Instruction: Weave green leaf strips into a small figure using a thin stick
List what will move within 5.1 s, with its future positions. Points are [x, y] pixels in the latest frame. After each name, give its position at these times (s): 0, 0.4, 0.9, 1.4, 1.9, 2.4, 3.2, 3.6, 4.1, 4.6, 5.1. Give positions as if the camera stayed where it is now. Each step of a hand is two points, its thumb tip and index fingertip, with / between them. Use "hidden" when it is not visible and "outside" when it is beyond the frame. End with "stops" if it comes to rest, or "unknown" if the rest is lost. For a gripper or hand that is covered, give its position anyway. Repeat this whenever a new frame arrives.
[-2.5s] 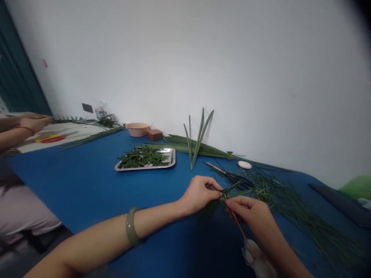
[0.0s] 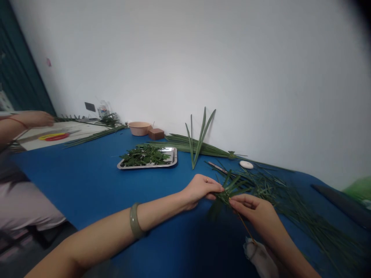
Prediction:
woven green leaf figure: [224, 195] [224, 196] [225, 196] [225, 197] [225, 197] [225, 196] [225, 192] [224, 194] [215, 186] [218, 193] [220, 194]
thin stick with white plush charm: [243, 222] [243, 221] [244, 222] [243, 221] [243, 220] [243, 220] [243, 221] [242, 221] [252, 216] [243, 216] [243, 218]
left hand: [226, 189]/[224, 192] [225, 190]/[224, 192] [225, 190]/[224, 192] [226, 191]/[224, 192] [225, 192]/[224, 193] [226, 192]/[224, 193] [226, 191]/[223, 190] [227, 193]/[224, 192] [221, 183]/[216, 181] [226, 190]/[221, 188] [226, 190]/[222, 189]
right hand: [229, 201]/[229, 203] [230, 201]/[229, 203] [229, 201]/[229, 203] [230, 200]/[230, 203] [230, 201]/[230, 203] [230, 202]/[230, 203] [230, 199]/[230, 201] [229, 200]/[230, 204] [238, 194]/[239, 199] [231, 197]/[230, 202] [232, 198]/[230, 202]

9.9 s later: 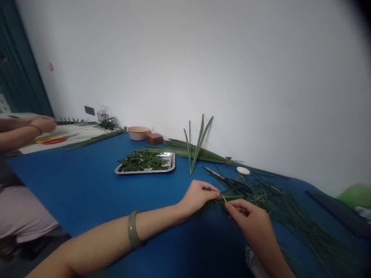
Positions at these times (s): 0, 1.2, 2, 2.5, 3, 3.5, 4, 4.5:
woven green leaf figure: [220, 199] [216, 200] [217, 201] [214, 190] [223, 198] [223, 199] [214, 191] [219, 196]
left hand: [221, 195]/[221, 195] [221, 192]/[220, 196] [223, 194]/[221, 198] [217, 189]/[215, 188] [224, 202]/[224, 198] [223, 203]/[224, 202] [220, 195]/[214, 195] [221, 195]/[217, 195]
right hand: [226, 204]/[225, 208] [227, 205]/[225, 206] [226, 204]/[224, 205] [228, 205]/[226, 210] [230, 196]/[228, 202] [232, 198]/[232, 196] [239, 203]/[238, 207] [222, 204]/[220, 210]

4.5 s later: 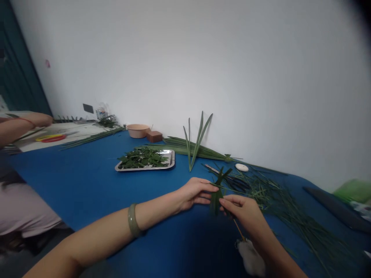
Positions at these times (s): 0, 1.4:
left hand: [220, 190]/[216, 190] [217, 192]/[207, 194]
right hand: [220, 199]/[219, 205] outside

